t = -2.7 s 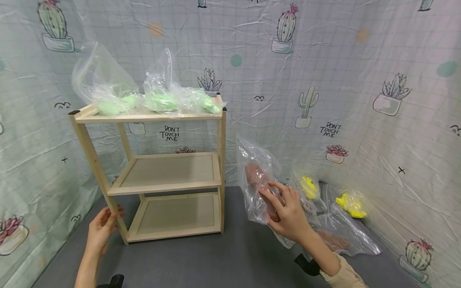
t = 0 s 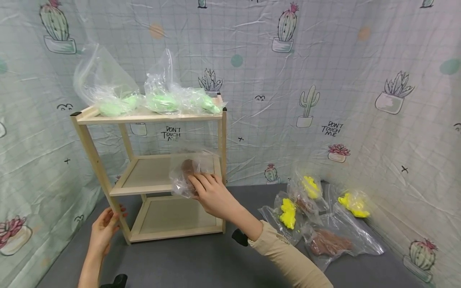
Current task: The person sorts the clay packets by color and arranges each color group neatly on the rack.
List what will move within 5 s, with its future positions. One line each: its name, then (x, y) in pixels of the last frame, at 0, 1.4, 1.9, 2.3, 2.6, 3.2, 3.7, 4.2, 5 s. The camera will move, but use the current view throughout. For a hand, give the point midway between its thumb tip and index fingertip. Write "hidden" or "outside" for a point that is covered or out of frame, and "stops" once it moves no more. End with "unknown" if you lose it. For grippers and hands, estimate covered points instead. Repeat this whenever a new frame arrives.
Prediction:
brown clay packet: (192, 173) (146, 169) stops
right hand: (188, 188) (136, 184) (139, 190) (160, 202) (195, 206) (264, 212) (299, 205) stops

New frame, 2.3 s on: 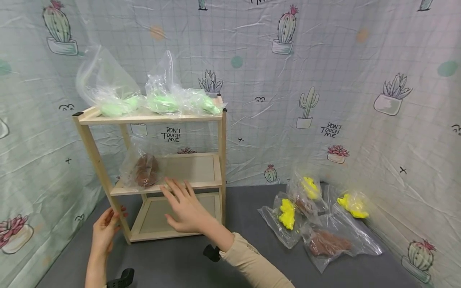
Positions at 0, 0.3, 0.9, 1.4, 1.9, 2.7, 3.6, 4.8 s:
brown clay packet: (305, 206) (305, 206) (305, 206) (305, 206) (304, 205) (305, 205) (304, 200) (271, 198)
right hand: (161, 201) (195, 205) (263, 212) (298, 206) (301, 201) (301, 204) (300, 197) (277, 205)

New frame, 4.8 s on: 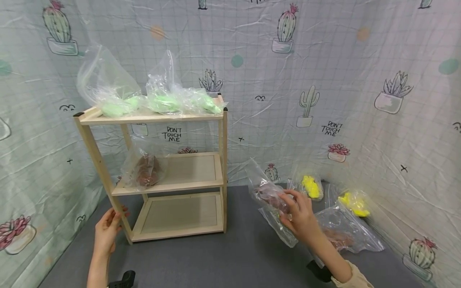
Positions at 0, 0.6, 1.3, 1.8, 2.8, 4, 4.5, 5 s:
brown clay packet: (272, 197) (239, 193) (205, 181) (198, 177) (190, 173) (179, 171) stops
right hand: (279, 204) (247, 202) (197, 181) (185, 191) (182, 182) (180, 190) (215, 200) (260, 215)

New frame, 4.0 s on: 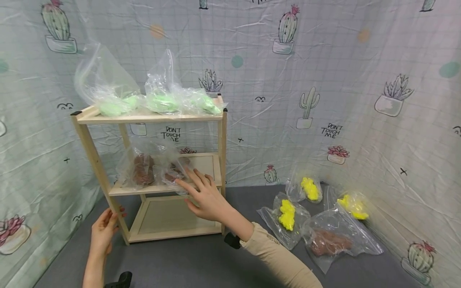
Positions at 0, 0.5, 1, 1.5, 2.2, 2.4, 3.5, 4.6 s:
right hand: (178, 191) (214, 201) (259, 217) (298, 223) (317, 232) (315, 236) (313, 248) (312, 243)

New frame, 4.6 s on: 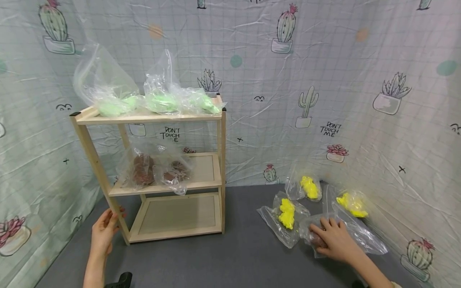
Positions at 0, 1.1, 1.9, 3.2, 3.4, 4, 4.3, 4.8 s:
large brown clay packet: (327, 237) (289, 202) (246, 183) (202, 158) (202, 160) (202, 167) (202, 166) (201, 164)
right hand: (312, 242) (277, 214) (238, 211) (198, 169) (198, 169) (195, 185) (197, 178) (198, 184)

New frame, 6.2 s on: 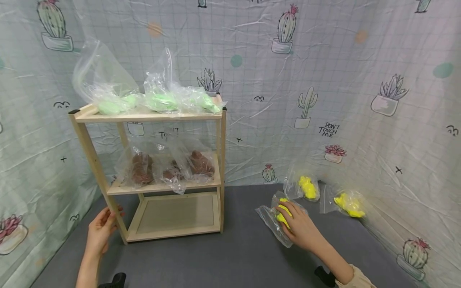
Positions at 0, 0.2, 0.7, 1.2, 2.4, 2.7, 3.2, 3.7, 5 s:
yellow clay packet: (284, 214) (284, 214) (285, 214) (284, 214) (281, 223) (275, 226) (260, 231) (241, 237) (185, 225)
right hand: (275, 215) (284, 219) (285, 223) (280, 224) (275, 233) (268, 237) (253, 247) (236, 259) (186, 233)

